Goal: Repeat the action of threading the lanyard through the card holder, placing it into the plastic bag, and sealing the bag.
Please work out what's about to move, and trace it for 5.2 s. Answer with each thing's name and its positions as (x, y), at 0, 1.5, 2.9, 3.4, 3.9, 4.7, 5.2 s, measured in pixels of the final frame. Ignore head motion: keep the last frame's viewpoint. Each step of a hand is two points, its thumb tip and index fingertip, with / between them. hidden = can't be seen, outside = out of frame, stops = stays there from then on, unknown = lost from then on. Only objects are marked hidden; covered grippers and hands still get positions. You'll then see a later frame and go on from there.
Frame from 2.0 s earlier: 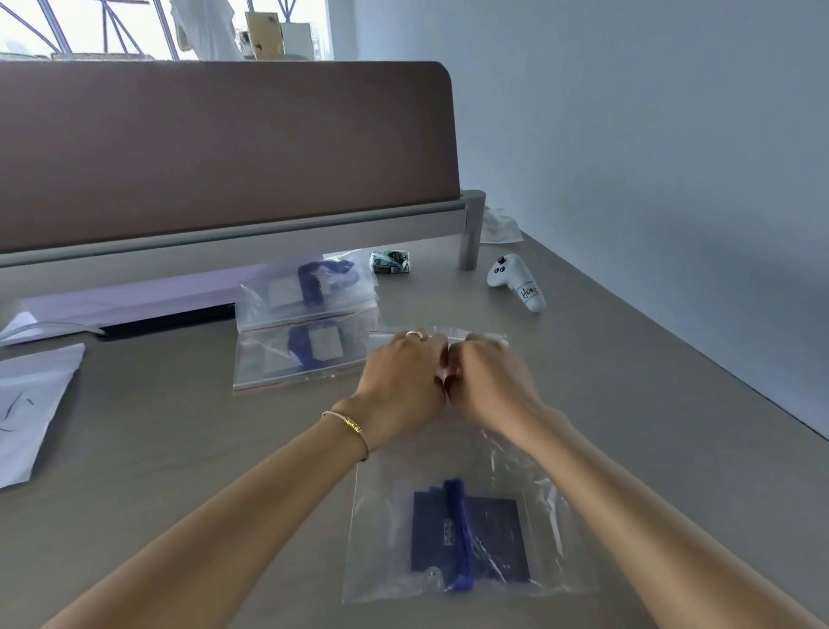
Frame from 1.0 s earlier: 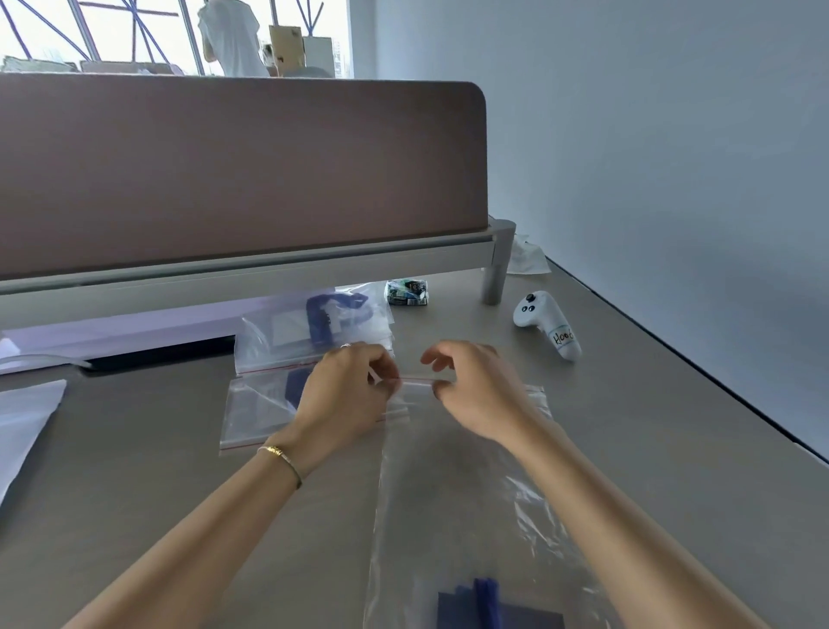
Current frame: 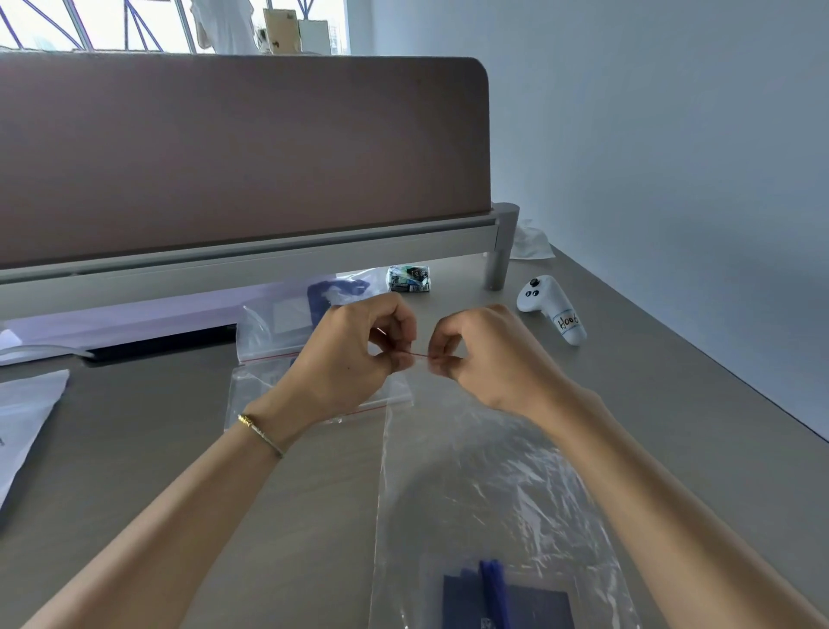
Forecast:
clear zip bag with dark card holder and blue lanyard: (492, 525) (471, 508) (465, 502) (463, 499) (467, 527) (456, 491) (444, 469)
left hand: (406, 361)/(409, 341) (374, 343)/(376, 341) (360, 343)/(361, 343) (368, 343)/(380, 320) (419, 441)/(433, 439) (428, 547)/(448, 512) (405, 464)/(417, 441)
right hand: (433, 363)/(430, 362) (463, 346)/(466, 346) (524, 342)/(494, 337) (529, 336)/(498, 332) (490, 443)/(461, 447) (561, 546)/(532, 554) (522, 479)/(479, 438)

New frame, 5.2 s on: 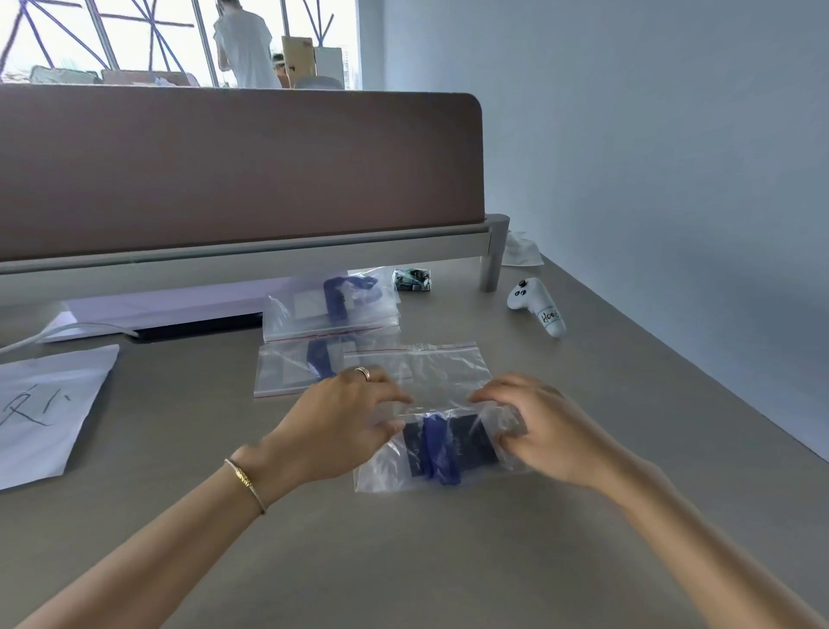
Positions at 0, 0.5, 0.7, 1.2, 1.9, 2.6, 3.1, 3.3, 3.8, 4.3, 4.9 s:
clear zip bag with dark card holder and blue lanyard: (438, 428) (446, 426) (445, 413) (443, 442) (444, 440) (350, 337) (340, 351) (336, 348) (340, 301) (335, 300) (334, 310)
left hand: (405, 416)/(415, 401) (430, 476)/(438, 412) (416, 416)/(423, 413) (391, 420)/(384, 383) (382, 406)/(387, 400) (293, 317)/(286, 340) (291, 352)/(275, 328) (285, 353)/(274, 313) (297, 304)/(276, 293) (291, 292)/(269, 279) (296, 303)/(282, 299)
right hand: (502, 434)/(467, 401) (506, 477)/(453, 417) (495, 447)/(483, 435) (491, 434)/(486, 405) (489, 447)/(498, 422) (398, 330)/(407, 335) (376, 342)/(379, 341) (370, 346)/(375, 333) (366, 293)/(380, 287) (361, 294)/(380, 270) (351, 304)/(373, 281)

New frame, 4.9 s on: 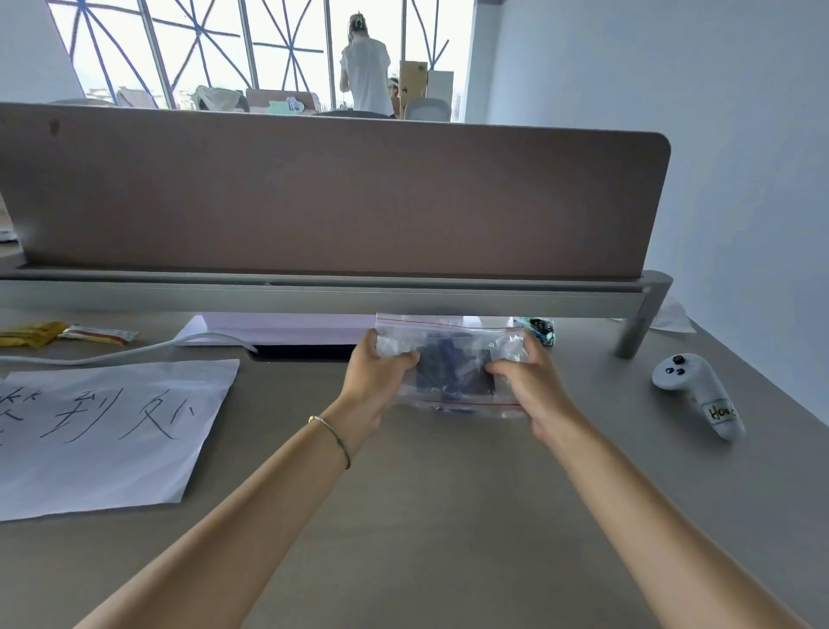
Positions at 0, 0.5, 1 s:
clear zip bag with dark card holder and blue lanyard: (452, 361) (319, 334) (80, 370)
left hand: (417, 350)/(400, 341) (272, 326)/(253, 310) (9, 383)/outside
right hand: (480, 363)/(499, 334) (353, 342)/(369, 310) (145, 368)/(152, 340)

